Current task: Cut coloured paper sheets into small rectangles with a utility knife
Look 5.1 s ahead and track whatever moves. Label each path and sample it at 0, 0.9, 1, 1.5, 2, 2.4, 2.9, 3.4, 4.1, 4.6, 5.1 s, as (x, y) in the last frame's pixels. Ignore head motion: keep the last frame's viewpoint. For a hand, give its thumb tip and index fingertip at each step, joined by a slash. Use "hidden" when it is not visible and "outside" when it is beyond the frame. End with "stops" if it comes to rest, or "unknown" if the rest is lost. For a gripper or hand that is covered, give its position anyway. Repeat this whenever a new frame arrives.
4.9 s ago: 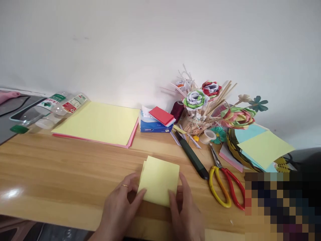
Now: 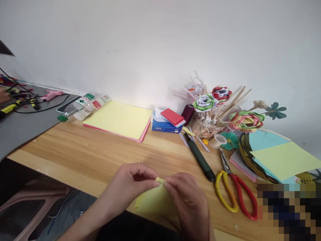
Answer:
folded yellow paper: (156, 199) (158, 199) (158, 199) (163, 193) (171, 171) (166, 169) (166, 168) (165, 167) (163, 168) stops
left hand: (157, 181)/(157, 180) (159, 187)/(162, 188) (158, 187)/(164, 188) (145, 178)/(151, 184) (147, 176)/(154, 182) (153, 177)/(152, 184) (156, 182)/(160, 181) (157, 194)/(162, 181) (157, 193)/(162, 179) (154, 176)/(159, 172) (157, 174)/(157, 155)
right hand: (167, 180)/(161, 186) (169, 184)/(161, 188) (168, 184)/(160, 188) (183, 186)/(181, 180) (192, 192)/(186, 190) (179, 190)/(175, 187) (182, 193)/(174, 185) (163, 189)/(154, 173) (158, 167)/(154, 152) (155, 166)/(157, 146) (159, 171)/(163, 148)

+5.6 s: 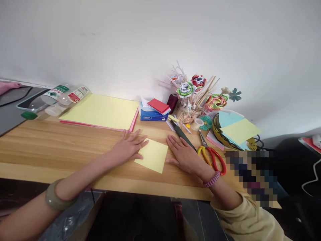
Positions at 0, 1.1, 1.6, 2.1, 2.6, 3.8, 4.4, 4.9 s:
folded yellow paper: (151, 155) (147, 156) (149, 162) stops
dark green utility knife: (183, 136) (183, 147) (185, 187) (182, 192) (180, 191) (180, 188) (181, 185) (179, 180)
left hand: (141, 157)/(148, 143) (151, 169)/(150, 155) (160, 163)/(167, 152) (159, 163)/(167, 152) (159, 163)/(167, 151) (161, 171)/(166, 152) stops
right hand: (165, 159)/(166, 140) (188, 157)/(187, 145) (199, 203)/(188, 183) (198, 208)/(184, 189) (197, 207)/(183, 189) (195, 203)/(183, 185) (195, 201)/(183, 184) (192, 192)/(181, 176)

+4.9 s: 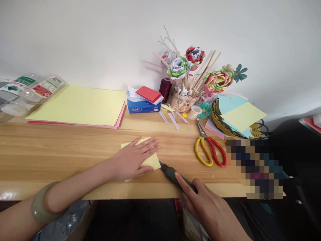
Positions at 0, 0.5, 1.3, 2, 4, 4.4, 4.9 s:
folded yellow paper: (141, 159) (141, 158) (142, 158) (142, 158) (134, 137) stops
dark green utility knife: (176, 177) (173, 172) (169, 160) (170, 139) (160, 166) (161, 164) (162, 163)
left hand: (155, 169)/(160, 147) (155, 169)/(156, 143) (154, 169)/(152, 135) (150, 156)/(148, 130) (137, 141)/(136, 143) (143, 138)/(151, 131) (143, 142)/(151, 133)
right hand: (190, 192)/(177, 174) (189, 184)/(176, 168) (180, 169)/(170, 156) (176, 150)/(171, 136) (171, 177)/(163, 161) (171, 176)/(164, 161) (173, 175)/(165, 161)

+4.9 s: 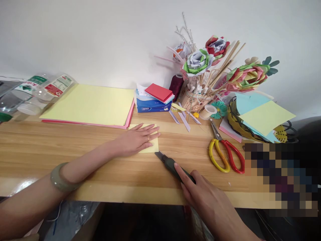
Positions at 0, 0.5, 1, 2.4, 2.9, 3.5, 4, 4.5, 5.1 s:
folded yellow paper: (145, 139) (145, 139) (145, 138) (146, 136) stops
dark green utility knife: (174, 168) (173, 161) (171, 149) (181, 145) (182, 152) (182, 154) (177, 165) (174, 163) (176, 160)
left hand: (152, 144)/(160, 134) (154, 145)/(156, 126) (153, 145)/(155, 124) (150, 155)/(150, 140) (139, 138)/(148, 137) (145, 146)/(146, 139) (144, 144)/(145, 140) (144, 143)/(145, 138) (150, 130)/(152, 121)
right hand: (188, 183)/(178, 165) (184, 172)/(176, 158) (182, 159)/(174, 146) (189, 157)/(184, 141) (190, 165)/(183, 148) (191, 166)/(184, 150) (190, 177)/(179, 161) (187, 175)/(176, 159) (188, 170)/(179, 155)

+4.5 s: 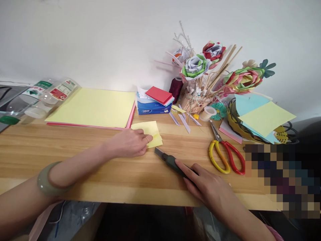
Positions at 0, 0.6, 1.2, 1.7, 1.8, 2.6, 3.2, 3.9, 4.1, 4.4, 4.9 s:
dark green utility knife: (175, 165) (177, 161) (176, 162) (175, 157) (175, 156) (178, 144) (186, 156) (180, 160) stops
left hand: (145, 144)/(146, 140) (151, 132)/(153, 123) (151, 138)/(153, 127) (152, 138)/(153, 127) (152, 138)/(153, 127) (157, 155)/(155, 131) (153, 147)/(151, 137) (148, 135)/(156, 132) (148, 138)/(153, 136) (148, 138)/(155, 135) (147, 142)/(152, 136)
right hand: (188, 176)/(177, 160) (188, 171)/(179, 157) (188, 175)/(178, 160) (188, 171)/(177, 154) (187, 169)/(177, 152) (187, 155)/(180, 141) (197, 168)/(187, 152) (192, 172)/(182, 156) stops

